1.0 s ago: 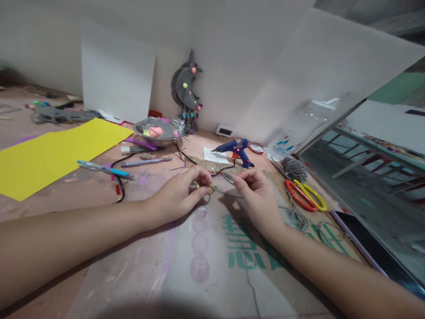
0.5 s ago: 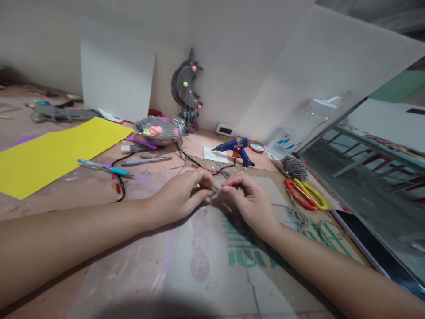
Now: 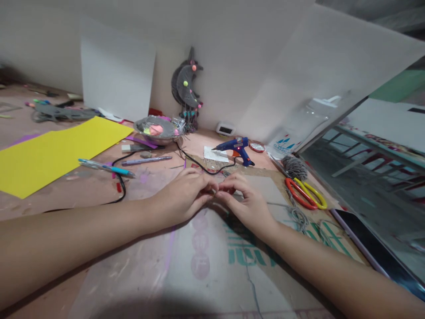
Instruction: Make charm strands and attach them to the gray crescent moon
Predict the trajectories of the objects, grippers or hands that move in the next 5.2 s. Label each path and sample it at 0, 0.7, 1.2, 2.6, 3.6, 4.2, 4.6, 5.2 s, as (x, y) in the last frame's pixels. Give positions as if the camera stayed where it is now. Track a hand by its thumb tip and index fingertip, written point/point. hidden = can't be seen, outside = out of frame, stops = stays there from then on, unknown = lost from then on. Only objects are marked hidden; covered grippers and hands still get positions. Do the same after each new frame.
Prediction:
left hand: (211, 195)/(214, 194) (209, 191)/(213, 184) (206, 183)/(211, 174) (216, 192)/(212, 180) (214, 187)/(217, 187) (213, 187)/(215, 191) (212, 184)/(210, 188) (210, 188)/(209, 185)
right hand: (218, 192)/(216, 192) (254, 166)/(247, 180) (227, 181)/(231, 187) (227, 185)/(217, 175) (226, 190)/(213, 178) (222, 195)/(209, 180) (228, 194)/(224, 194) (236, 181)/(233, 170)

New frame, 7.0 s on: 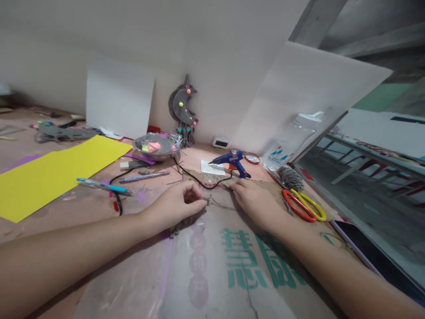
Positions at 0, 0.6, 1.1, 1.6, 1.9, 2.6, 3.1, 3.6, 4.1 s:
gray yarn charm strand with yellow beads: (205, 205) (203, 206) (198, 209) (199, 211) (198, 211) (192, 213) (192, 214) (195, 212) (200, 209)
pink-handled thread snips: (230, 187) (230, 194) (219, 199) stops
left hand: (207, 202)/(200, 201) (208, 197)/(205, 197) (208, 199)/(207, 199) (208, 200)/(207, 201) (209, 200)/(207, 201) (208, 194)/(205, 201) (208, 194)/(205, 203) (208, 195)/(206, 201) (208, 201)/(208, 206)
right hand: (235, 191)/(231, 193) (233, 196)/(225, 186) (221, 207)/(216, 196) (220, 208)/(219, 199) (220, 207)/(219, 200) (221, 206)/(219, 196) stops

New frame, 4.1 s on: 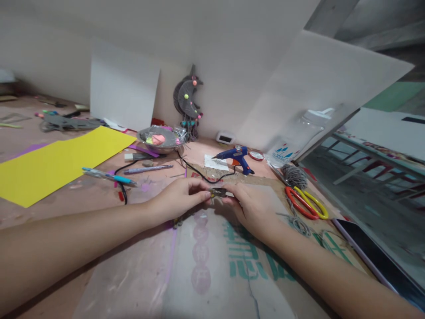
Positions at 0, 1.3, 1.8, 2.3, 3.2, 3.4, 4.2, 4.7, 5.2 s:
gray yarn charm strand with yellow beads: (203, 202) (205, 203) (205, 202) (205, 199) (200, 203) (199, 203) (197, 204) (216, 198) (216, 204)
pink-handled thread snips: (221, 192) (220, 193) (223, 192) (226, 191) (221, 196) (220, 194) (227, 189) (226, 178) (226, 178)
left hand: (212, 195)/(211, 200) (212, 196)/(210, 200) (212, 195)/(209, 200) (210, 195)/(209, 195) (211, 190)/(207, 196) (211, 191)/(207, 196) (209, 188)/(207, 192) (210, 200)/(214, 202) (215, 207)/(215, 207)
right hand: (224, 199)/(222, 189) (224, 199)/(222, 190) (226, 198)/(223, 190) (229, 196)/(224, 188) (223, 202)/(220, 193) (223, 201)/(221, 193) (230, 194)/(224, 185) (223, 200)/(220, 192) (223, 203)/(221, 204)

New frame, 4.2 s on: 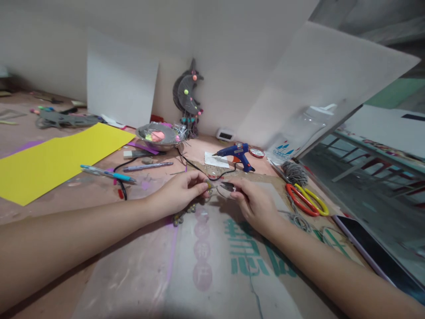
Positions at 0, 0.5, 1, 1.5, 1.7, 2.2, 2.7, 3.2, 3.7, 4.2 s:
gray yarn charm strand with yellow beads: (198, 201) (218, 195) (218, 200) (217, 202) (215, 197) (216, 200) (215, 200) (215, 198) (216, 202) (216, 202)
pink-handled thread snips: (228, 186) (227, 174) stops
left hand: (211, 185)/(209, 189) (212, 197)/(216, 199) (217, 204)/(217, 204) (216, 204)/(215, 205) (214, 199)/(212, 202) (216, 203)/(214, 203) (214, 198)/(215, 202) (213, 199)/(221, 196) (215, 203)/(214, 207) (214, 202)/(216, 206)
right hand: (231, 191)/(226, 182) (225, 197)/(222, 189) (225, 200)/(223, 201) (224, 204)/(219, 200) (226, 201)/(221, 186) (224, 199)/(221, 200) (221, 201)/(219, 196) (223, 198)/(221, 200) (226, 196)/(224, 200) (230, 192)/(227, 197)

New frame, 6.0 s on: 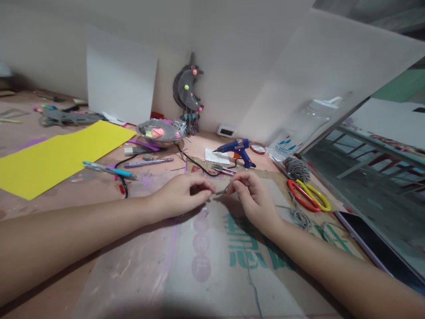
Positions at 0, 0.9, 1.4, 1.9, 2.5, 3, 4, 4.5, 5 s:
gray yarn charm strand with yellow beads: (212, 196) (219, 194) (198, 193) (206, 191) (206, 208) (207, 204) (206, 198) (205, 199) (201, 191)
pink-handled thread snips: (226, 170) (226, 170) (226, 170) (226, 170) (226, 170) (233, 166) (218, 187) (218, 188) (234, 174)
left hand: (212, 196)/(215, 197) (212, 190)/(218, 191) (176, 213)/(176, 202) unknown
right hand: (234, 182)/(231, 184) (233, 181)/(231, 183) (232, 182)/(230, 184) (231, 188)/(227, 190) (236, 174)/(231, 162) (240, 172)/(233, 161) (225, 194)/(215, 188) (226, 193)/(215, 189) (239, 179)/(231, 168)

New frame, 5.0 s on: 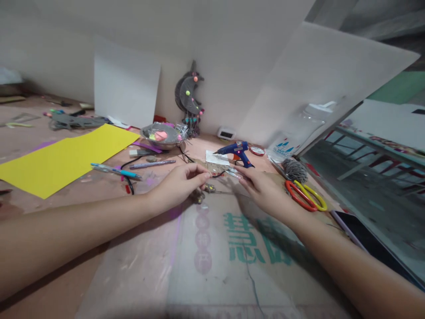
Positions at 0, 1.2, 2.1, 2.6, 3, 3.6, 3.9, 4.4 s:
gray yarn charm strand with yellow beads: (203, 191) (205, 192) (206, 190) (199, 187) (195, 187) (195, 189) (196, 189) (188, 183)
pink-handled thread snips: (234, 175) (242, 178) stops
left hand: (213, 176)/(211, 180) (190, 193)/(188, 192) (197, 178)/(197, 179) (197, 170)/(196, 172) (197, 171)/(199, 175) unknown
right hand: (238, 180)/(231, 169) (222, 203)/(217, 200) (226, 210)/(215, 199) (203, 225)/(192, 207) (210, 190)/(203, 186) (212, 207)/(204, 199) (207, 204)/(200, 197) (199, 182)/(191, 171)

